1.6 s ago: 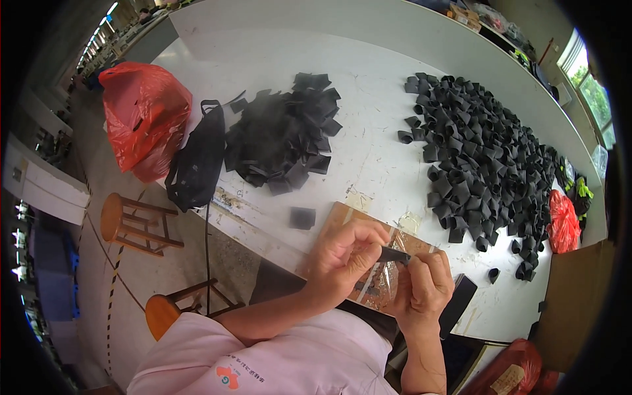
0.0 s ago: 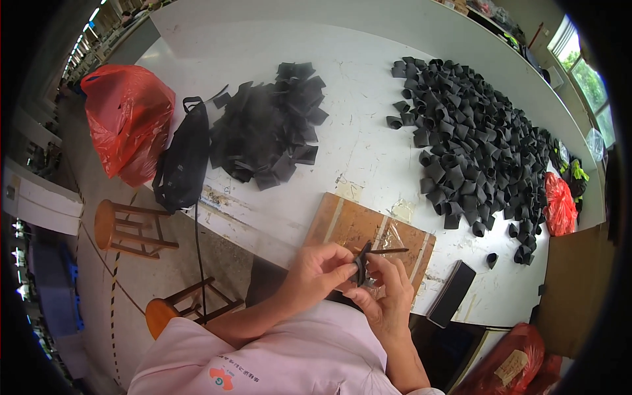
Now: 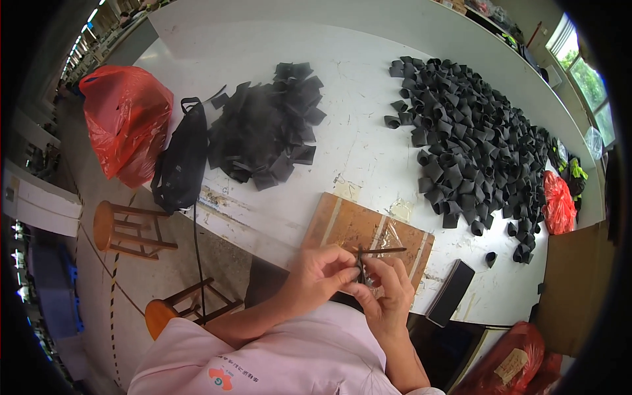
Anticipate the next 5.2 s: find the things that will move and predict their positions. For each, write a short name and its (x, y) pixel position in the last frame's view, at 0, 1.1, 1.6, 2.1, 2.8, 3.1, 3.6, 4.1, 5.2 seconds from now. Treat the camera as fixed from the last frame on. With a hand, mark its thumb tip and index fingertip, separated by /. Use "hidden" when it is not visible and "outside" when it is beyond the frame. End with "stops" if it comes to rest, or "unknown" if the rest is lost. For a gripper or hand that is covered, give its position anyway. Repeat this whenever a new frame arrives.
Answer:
black fabric loop: (360, 268) (386, 260) (390, 255) (402, 254) (388, 245) (391, 246) (390, 251) (396, 250) hidden
left hand: (355, 272)/(354, 271) (371, 243)/(378, 231) (371, 239)/(388, 224) (375, 240)/(373, 232) (356, 228)/(360, 232) (373, 239)/(377, 227) (381, 246)/(381, 242) (385, 238)/(385, 231) (272, 223)/(272, 222)
right hand: (353, 281)/(365, 268) (401, 242)/(388, 253) (397, 238)/(386, 254) (374, 263)/(402, 241) (394, 262)/(399, 247) (397, 261)/(401, 249) (390, 252)/(395, 246) (400, 243)/(405, 241) unknown

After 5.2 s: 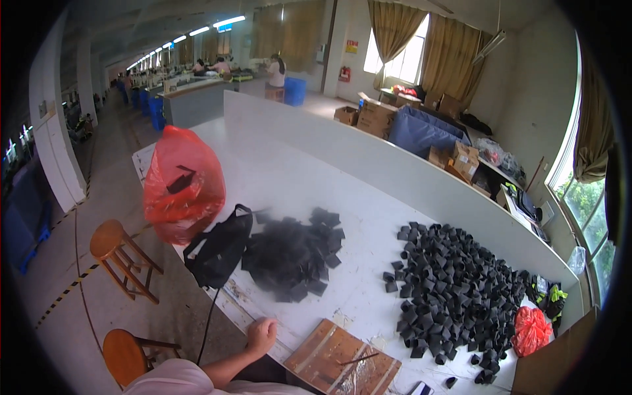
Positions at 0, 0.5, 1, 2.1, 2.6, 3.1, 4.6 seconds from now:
black fabric loop: hidden hidden hidden (342, 377) (339, 387) (334, 387) (362, 362)
left hand: (275, 327)/(275, 326) (276, 324)/(277, 323) (280, 298)/(275, 294) (342, 352)/(347, 364) (341, 373)/(340, 377) (331, 381)/(335, 380) (358, 352)/(364, 349)

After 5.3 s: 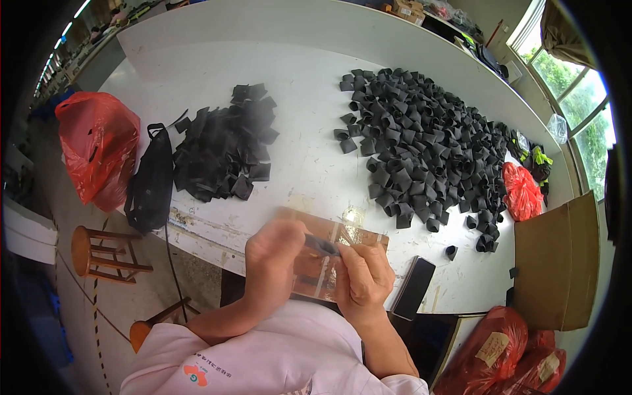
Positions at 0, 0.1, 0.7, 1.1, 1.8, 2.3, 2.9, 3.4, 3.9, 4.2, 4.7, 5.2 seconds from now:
black fabric loop: hidden hidden hidden hidden hidden (286, 224) (319, 249) (326, 268) (330, 248) stops
handful of black fabric pieces: hidden hidden hidden (255, 152) (271, 204) (269, 213) (265, 229) stops
thin dark brown stick: (320, 253) (320, 253) (320, 253) (337, 260) (338, 261) (338, 260) (332, 252) stops
left hand: (299, 235)/(303, 236) (301, 241)/(304, 242) (292, 200)/(287, 190) (260, 164)/(257, 156) (262, 208)/(273, 200) (288, 229)/(284, 217) (307, 250)/(306, 246) (320, 268)/(318, 260) (313, 250)/(325, 234) (327, 242)/(330, 221) (321, 249)/(321, 246) (316, 246)/(325, 237)
right hand: (336, 261)/(341, 244) (341, 264)/(340, 247) (387, 214)/(377, 215) (345, 248)/(346, 248) (344, 249)/(345, 249) (345, 250)/(346, 252) (315, 270)/(323, 265) (332, 266)/(336, 266) (347, 235)/(339, 243) (343, 244)/(340, 248) (337, 259)/(339, 249) (332, 260)/(339, 248)

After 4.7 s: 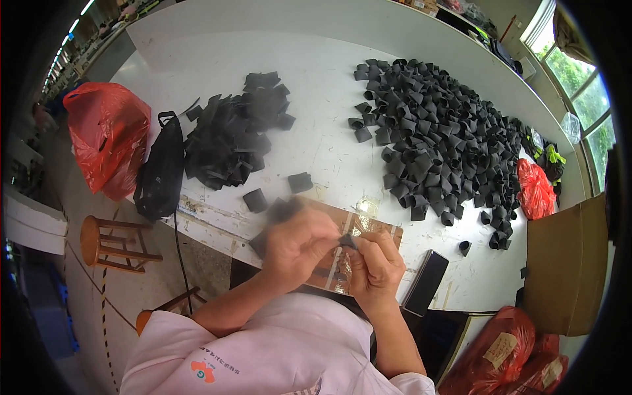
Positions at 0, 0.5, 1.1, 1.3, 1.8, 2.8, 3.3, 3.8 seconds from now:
left hand: (335, 238)/(334, 235) (329, 234)/(339, 225) (328, 244)/(336, 232) (338, 235)/(351, 227) (335, 235)/(341, 231) (319, 230)/(325, 230) (322, 231)/(325, 235) (263, 200)/(259, 192)
right hand: (350, 249)/(353, 238) (345, 250)/(353, 237) (354, 245)/(355, 237) (351, 246)/(354, 236) (344, 244)/(349, 243) (353, 246)/(353, 239) (352, 248)/(352, 239) (410, 197)/(400, 201)

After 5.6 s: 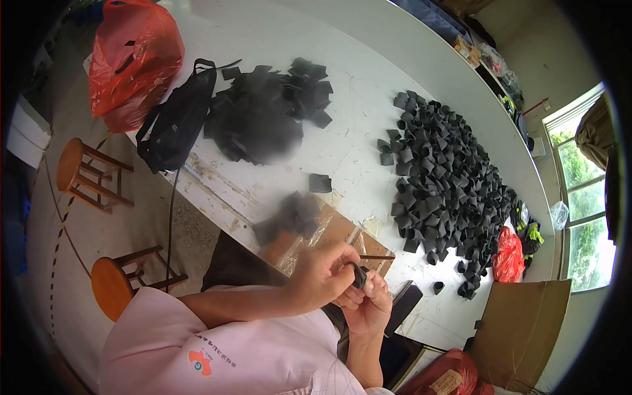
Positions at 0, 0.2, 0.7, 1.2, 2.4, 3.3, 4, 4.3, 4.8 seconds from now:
black fabric loop: (358, 276) (382, 268) (386, 262) (379, 252) hidden hidden hidden hidden hidden
black fabric loop: (320, 184) (320, 184) (320, 184) (320, 184) (335, 277) (351, 262) (362, 260) (368, 258) (373, 256)
left hand: (353, 269)/(357, 261) (371, 262)/(375, 252) (379, 255)/(393, 236) (349, 235)/(353, 238) (344, 264)/(347, 261) (342, 265)/(344, 261) (356, 249)/(363, 246) (370, 249)/(380, 234) (373, 256)/(379, 247)
right hand: (372, 278)/(366, 277) (398, 266)/(387, 264) (391, 264)/(388, 256) (373, 261)/(381, 256) (335, 273)/(332, 266) (351, 271)/(356, 269) (383, 249)/(370, 259) (383, 254)/(375, 258) (366, 256)/(373, 253)

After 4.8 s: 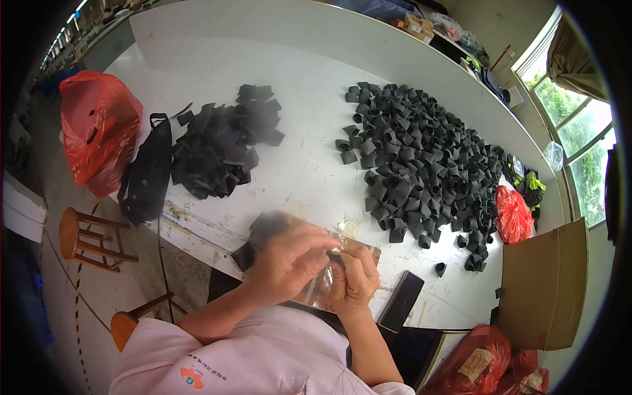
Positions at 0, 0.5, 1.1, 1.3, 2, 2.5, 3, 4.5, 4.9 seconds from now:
black fabric loop: (335, 258) (320, 248) (341, 260) (337, 260) (331, 259) (334, 260) (333, 257) hidden hidden
black fabric loop: hidden hidden hidden hidden hidden hidden hidden (289, 262) (300, 270)
left hand: (328, 258)/(332, 247) (296, 234)/(306, 235) (325, 252)/(339, 245) (329, 252)/(339, 248) (321, 255)/(325, 255) (323, 257)/(329, 257) (322, 249)/(326, 249) (280, 253)/(286, 252) (297, 270)/(295, 270)
right hand: (329, 259)/(334, 254) (333, 261)/(339, 251) (333, 265)/(342, 254) (331, 265)/(335, 258) (329, 262)/(333, 262) (328, 263)/(329, 261) (332, 265)/(336, 263) (291, 275)/(298, 270) (307, 285)/(308, 285)

